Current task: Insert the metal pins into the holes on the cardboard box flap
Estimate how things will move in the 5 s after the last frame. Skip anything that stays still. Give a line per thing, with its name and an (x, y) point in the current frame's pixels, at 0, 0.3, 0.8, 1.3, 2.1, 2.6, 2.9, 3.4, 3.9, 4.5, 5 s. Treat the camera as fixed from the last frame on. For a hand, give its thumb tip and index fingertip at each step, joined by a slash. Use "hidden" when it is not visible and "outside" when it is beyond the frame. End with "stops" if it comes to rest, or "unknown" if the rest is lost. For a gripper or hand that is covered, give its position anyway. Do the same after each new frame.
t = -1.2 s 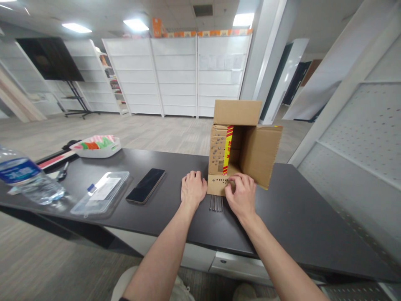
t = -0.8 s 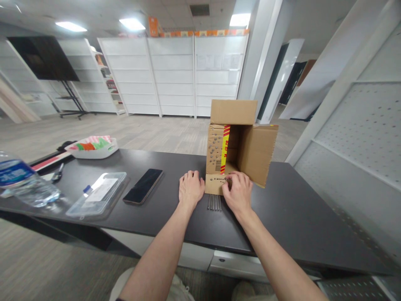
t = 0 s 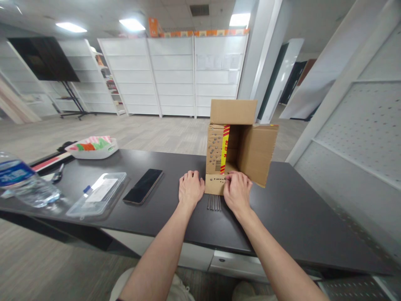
thin metal pin: (226, 179) (226, 178) (225, 178) (224, 176) (227, 191) (223, 204) stops
right hand: (229, 181)/(227, 179) (229, 181)/(227, 179) (230, 180)/(227, 179) (229, 179)/(226, 178) (231, 194)/(228, 191) (228, 208)/(223, 210) (227, 209)/(222, 211) (229, 212)/(224, 210) (228, 211)/(223, 210) (228, 210)/(223, 210) (226, 208)/(220, 205)

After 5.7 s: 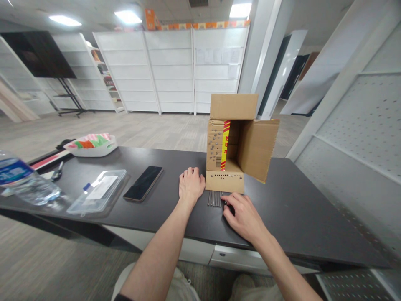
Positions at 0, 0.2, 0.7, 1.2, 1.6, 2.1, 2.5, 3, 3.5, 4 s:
right hand: (227, 206)/(220, 202) (227, 207)/(219, 202) (226, 207)/(218, 201) (226, 207)/(219, 202) (229, 198)/(224, 194) (233, 182)/(231, 176) (231, 179)/(230, 176) stops

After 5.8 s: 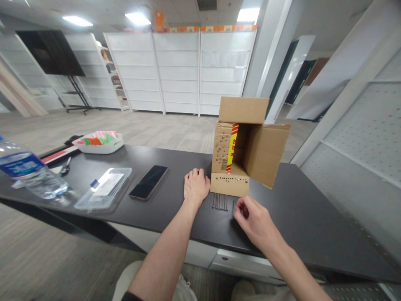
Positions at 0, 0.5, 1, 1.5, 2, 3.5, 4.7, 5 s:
right hand: (238, 208)/(238, 212) (234, 214)/(233, 218) (234, 214)/(229, 211) (233, 212)/(227, 207) (233, 210)/(225, 206) (232, 211)/(226, 207) (239, 180)/(240, 180) (239, 180)/(239, 180)

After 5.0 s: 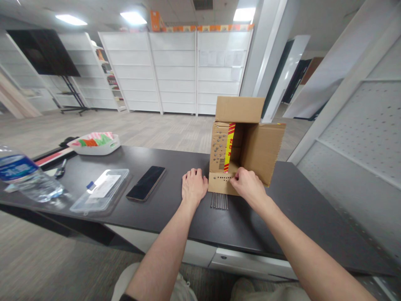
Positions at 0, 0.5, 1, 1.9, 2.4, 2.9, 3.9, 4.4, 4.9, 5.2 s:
thin metal pin: (232, 177) (233, 178) (231, 177) (233, 204) (230, 204) stops
right hand: (237, 179)/(237, 179) (236, 178)/(237, 179) (235, 180)/(233, 179) (239, 204)/(238, 206) (233, 212)/(230, 215) (234, 212)/(230, 211) (234, 210)/(228, 207) stops

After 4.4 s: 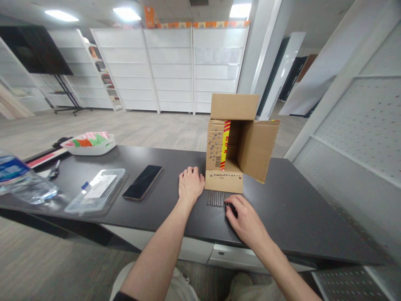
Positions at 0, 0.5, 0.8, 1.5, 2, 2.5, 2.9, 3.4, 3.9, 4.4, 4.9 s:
left hand: (201, 175)/(199, 173) (201, 175)/(199, 173) (201, 175)/(199, 173) (200, 174)/(199, 172) (201, 177)/(198, 180) (204, 186)/(201, 189) (206, 193)/(206, 194) (205, 205)/(211, 198) (204, 206)/(210, 198) (206, 206)/(211, 198) (208, 206)/(212, 196)
right hand: (229, 206)/(224, 204) (228, 207)/(224, 203) (229, 207)/(224, 204) (233, 206)/(228, 200) (236, 204)/(230, 199) (239, 198)/(234, 197) (248, 193)/(245, 197) stops

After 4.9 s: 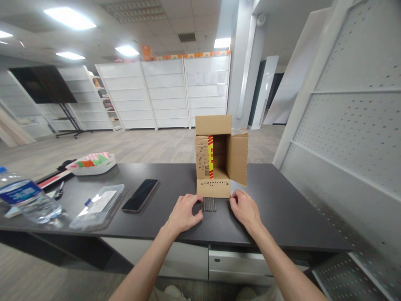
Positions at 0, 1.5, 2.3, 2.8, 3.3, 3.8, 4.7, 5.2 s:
thin metal pin: (202, 204) (197, 189) (201, 182) (202, 181) (204, 181) stops
left hand: (199, 212)/(203, 203) (193, 188)/(198, 188) (197, 182)/(201, 180) (198, 182)/(200, 180) (202, 183)/(204, 182) (202, 184)/(202, 184) (204, 186)/(197, 184) (201, 184)/(196, 183)

